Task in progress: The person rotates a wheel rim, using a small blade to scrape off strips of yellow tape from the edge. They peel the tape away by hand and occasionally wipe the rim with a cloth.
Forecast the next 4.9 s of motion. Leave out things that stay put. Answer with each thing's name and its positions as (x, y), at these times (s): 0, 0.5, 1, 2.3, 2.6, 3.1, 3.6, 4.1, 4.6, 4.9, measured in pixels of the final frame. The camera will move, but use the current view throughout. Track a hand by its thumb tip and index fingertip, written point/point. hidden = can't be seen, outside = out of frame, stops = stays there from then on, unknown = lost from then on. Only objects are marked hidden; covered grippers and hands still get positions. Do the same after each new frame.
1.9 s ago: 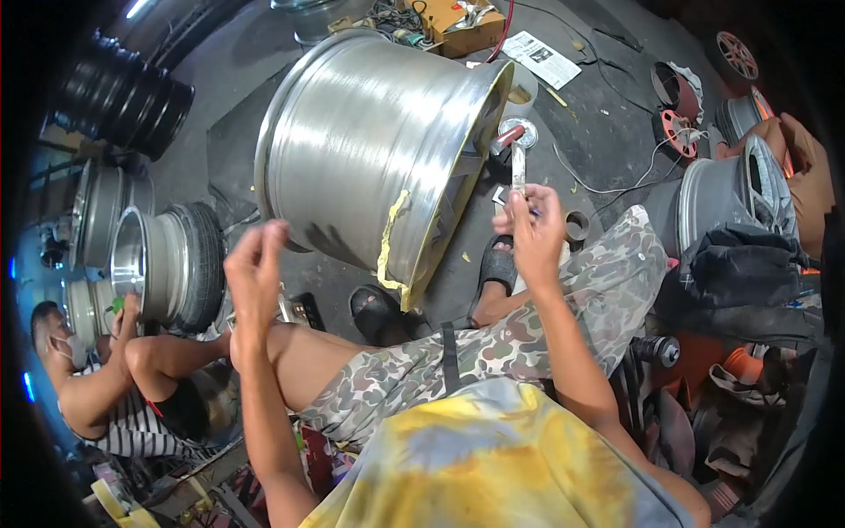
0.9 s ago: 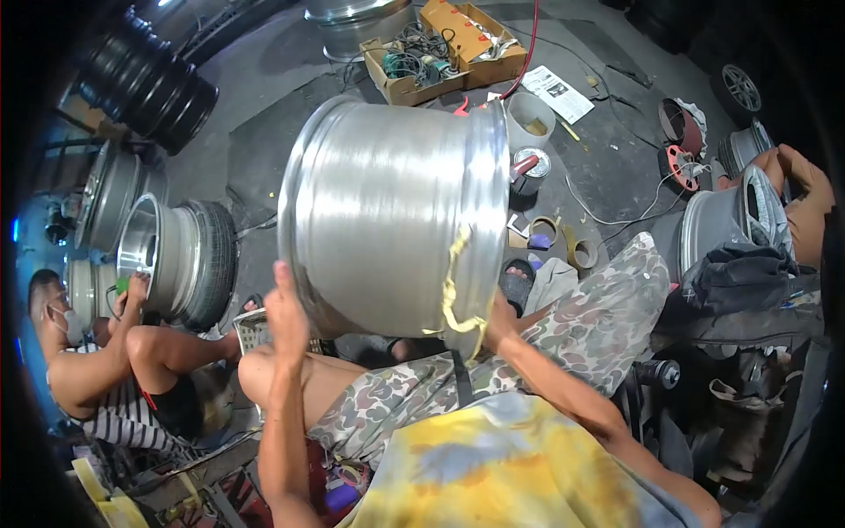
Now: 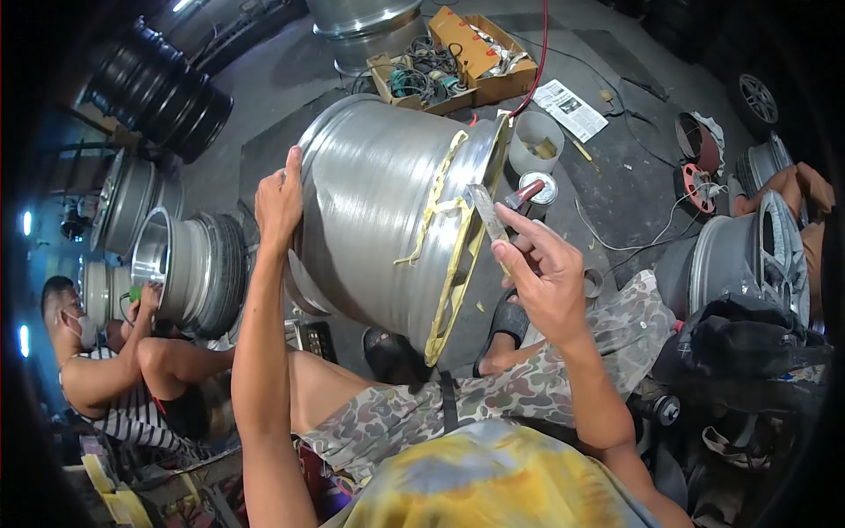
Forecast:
large silver wheel rim: (389, 232) (391, 220) (393, 220) (394, 215) (395, 213) (396, 210) (396, 207) (399, 205) stops
small metal blade: (487, 216) (498, 208) (450, 233) (458, 279) (459, 265) (427, 281) (460, 300) (460, 304) (448, 305) (460, 297)
long strip of yellow tape: (438, 250) (433, 203) (432, 208) (444, 181) (444, 180) (445, 179) (441, 184) (440, 185) (437, 184) (439, 174)
right hand: (499, 244)/(501, 207) (510, 235)/(510, 197) (475, 265)/(469, 227) (471, 306)/(469, 277) (466, 291)/(469, 257) (448, 304)/(440, 276) (473, 320)/(469, 294) (477, 326)/(468, 300) (471, 322)/(459, 298) (470, 318)/(463, 296)

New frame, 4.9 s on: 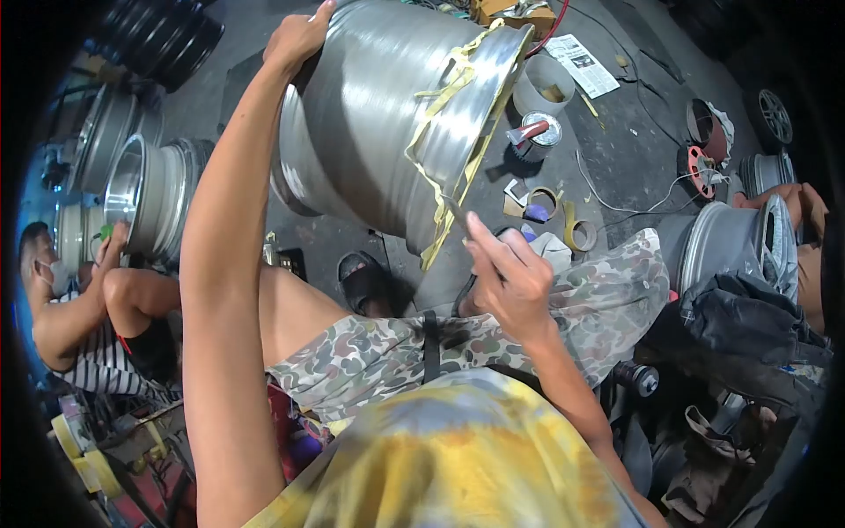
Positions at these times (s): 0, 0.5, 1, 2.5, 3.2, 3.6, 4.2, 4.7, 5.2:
large silver wheel rim: (393, 116) (395, 114) (397, 114) (403, 107) (406, 106) (406, 106) (390, 113) (383, 133) (390, 125)
small metal blade: (459, 216) (453, 209) (442, 195) (554, 207) (524, 202) (526, 198) hidden hidden (463, 214)
long strip of yellow tape: (444, 92) (449, 85) (446, 88) (449, 82) (364, 256) (432, 198) (371, 212) (432, 253) (402, 215)
left hand: (329, 1)/(308, 32) outside/(306, 28) outside/(308, 23) outside (226, 288)/(229, 278) (432, 207)/(416, 191) (258, 174)/(265, 168) (267, 159)/(275, 188) (329, 38)/(308, 27)
right hand: (468, 243)/(464, 215) (473, 238)/(468, 203) (454, 224)/(451, 189) (546, 229)/(561, 203) (526, 219)/(532, 194) (528, 217)/(529, 199) (460, 207)/(459, 209) (469, 220)/(460, 227) (465, 220)/(454, 222)

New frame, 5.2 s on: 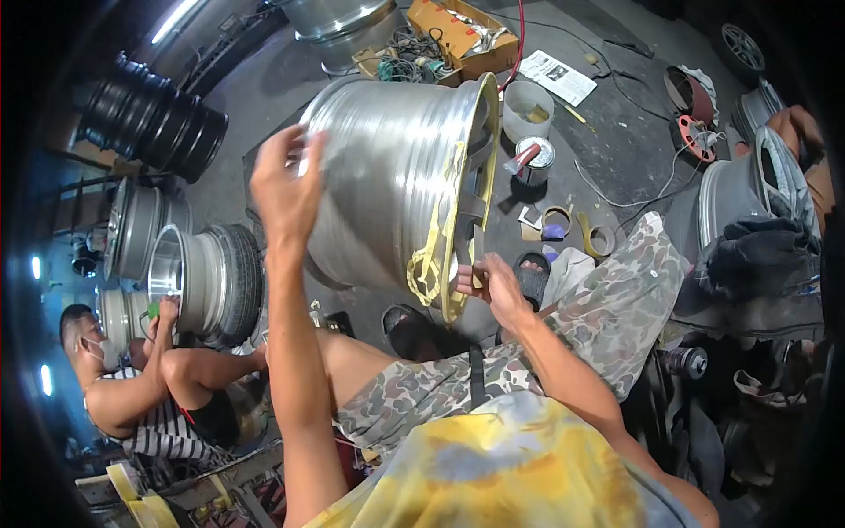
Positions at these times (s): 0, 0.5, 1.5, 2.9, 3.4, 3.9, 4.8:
small metal blade: (478, 251) (525, 199) (475, 177) (431, 186) (447, 210) (460, 230) (445, 231)
long strip of yellow tape: (426, 264) (429, 241) (419, 250) (419, 233) (411, 225) (403, 224) (354, 229)
left hand: (322, 131)/(303, 123) (454, 111)/(437, 113) (406, 140)/(404, 143) (369, 128)/(364, 132) (354, 133)/(349, 138) (321, 138)/(323, 140) (264, 162)/(273, 152)
right hand: (481, 255)/(473, 260) (525, 220)/(527, 222) (488, 204)/(481, 168) (462, 213)/(447, 174) (472, 237)/(460, 200) (485, 258)/(473, 224) (469, 257)/(459, 226)

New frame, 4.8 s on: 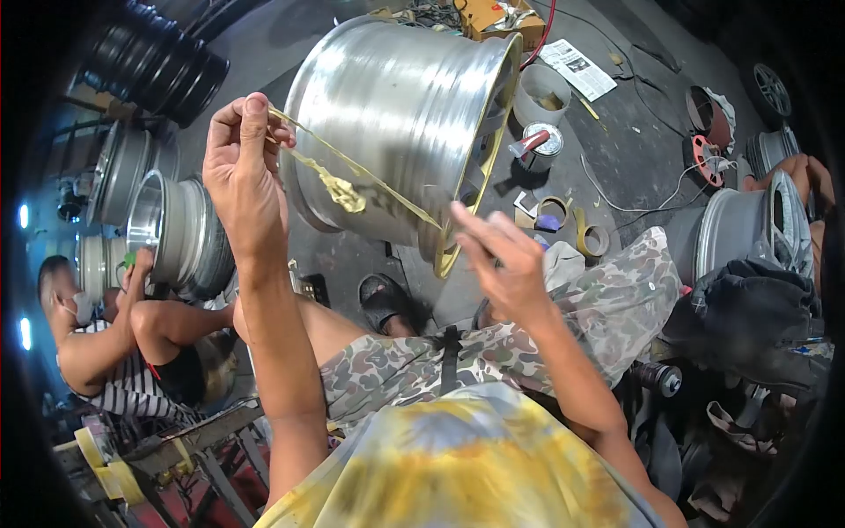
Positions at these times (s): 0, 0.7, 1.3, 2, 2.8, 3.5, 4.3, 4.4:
large silver wheel rim: (399, 136) (399, 136) (399, 136) (425, 130) (395, 147) (399, 135) stops
small metal blade: (441, 205) (448, 218) (518, 187) (505, 196) (492, 206) (484, 126) (430, 139) (439, 145)
long strip of yellow tape: (341, 190) (344, 181) (338, 207) (454, 255) (396, 211) (410, 193) (404, 209) (402, 207)
left hand: (249, 105)/(262, 96) (236, 112)/(250, 105) (209, 145)/(207, 140) (293, 181)/(307, 222) (354, 92)/(351, 75) (453, 116)/(447, 116) (427, 108)/(418, 107) (413, 102)/(404, 102)
right hand: (462, 237)/(457, 202) (472, 247)/(461, 215) (513, 203)/(512, 198) (470, 213)/(466, 203) (491, 212)/(493, 216) (487, 154)/(487, 116) (460, 176)/(455, 131) (455, 173)/(450, 131)

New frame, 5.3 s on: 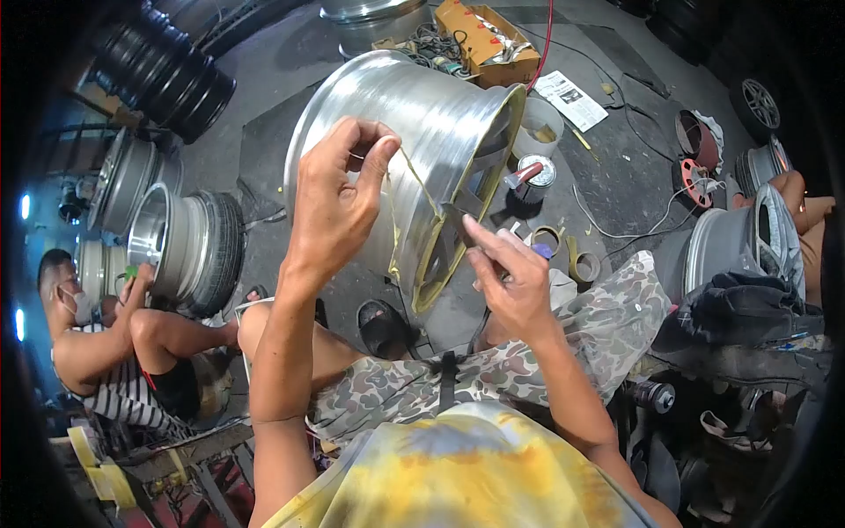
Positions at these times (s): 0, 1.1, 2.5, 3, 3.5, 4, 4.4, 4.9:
large silver wheel rim: (403, 169) (403, 169) (403, 169) (403, 169) (403, 169) (409, 158) (413, 155) (419, 155)
small metal blade: (457, 222) (452, 237) (443, 240) (406, 255) (428, 238) (438, 225) (493, 211) (513, 220)
long strip of yellow tape: (396, 224) (378, 232) (418, 297) (423, 305) (427, 334) (451, 318) stops
left hand: (394, 137)/(390, 139) (331, 139)/(336, 141) (406, 246)/(388, 247) (423, 281)/(408, 278) (413, 307)/(387, 302) (443, 291)/(417, 297) (443, 283)/(433, 278) (429, 280)/(418, 284)
right hand: (474, 254)/(469, 214) (465, 267)/(460, 232) (458, 262)/(453, 230) (431, 281)/(415, 250) (443, 266)/(434, 233) (460, 246)/(450, 215) (496, 241)/(501, 205) (516, 241)/(523, 217)

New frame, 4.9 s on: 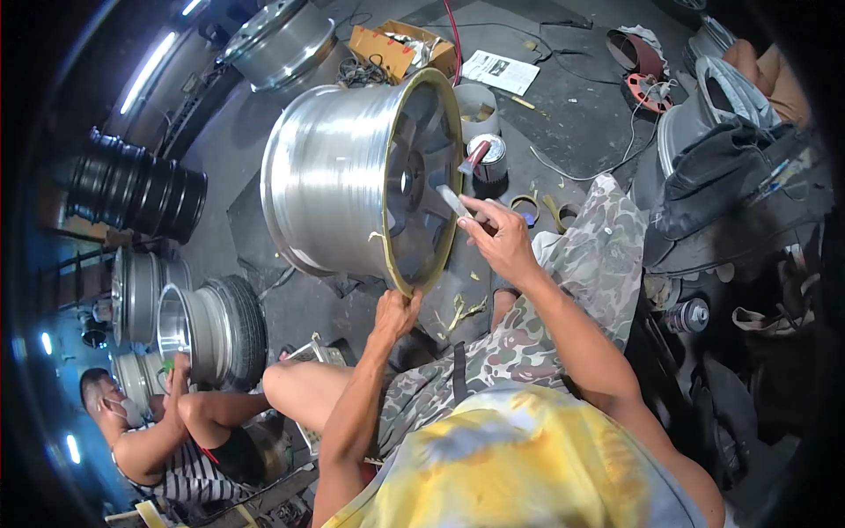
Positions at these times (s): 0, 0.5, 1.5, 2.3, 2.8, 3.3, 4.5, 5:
large silver wheel rim: (363, 181) (341, 207) (333, 204) (339, 205) (341, 205) (344, 204) (351, 199) (345, 196)
small metal blade: (453, 202) (426, 190) (391, 203) (390, 220) (399, 225) (370, 244) (364, 264) (461, 214)
short strip of yellow tape: hidden hidden hidden hidden (381, 258) (369, 270) (376, 249) (364, 268)
left hand: (417, 286)/(410, 293) (409, 315)/(399, 328) (410, 312)/(394, 331) (408, 311)/(396, 322) (408, 308)/(396, 322) (409, 308)/(394, 321) (414, 307)/(395, 317) (368, 172)/(360, 181)
right hand: (463, 219)/(463, 195) (440, 203)/(445, 201) (411, 226)/(392, 189) (411, 240)/(393, 207) (421, 250)/(405, 215) (397, 267)/(377, 240) (394, 283)/(374, 259) (468, 231)/(463, 211)

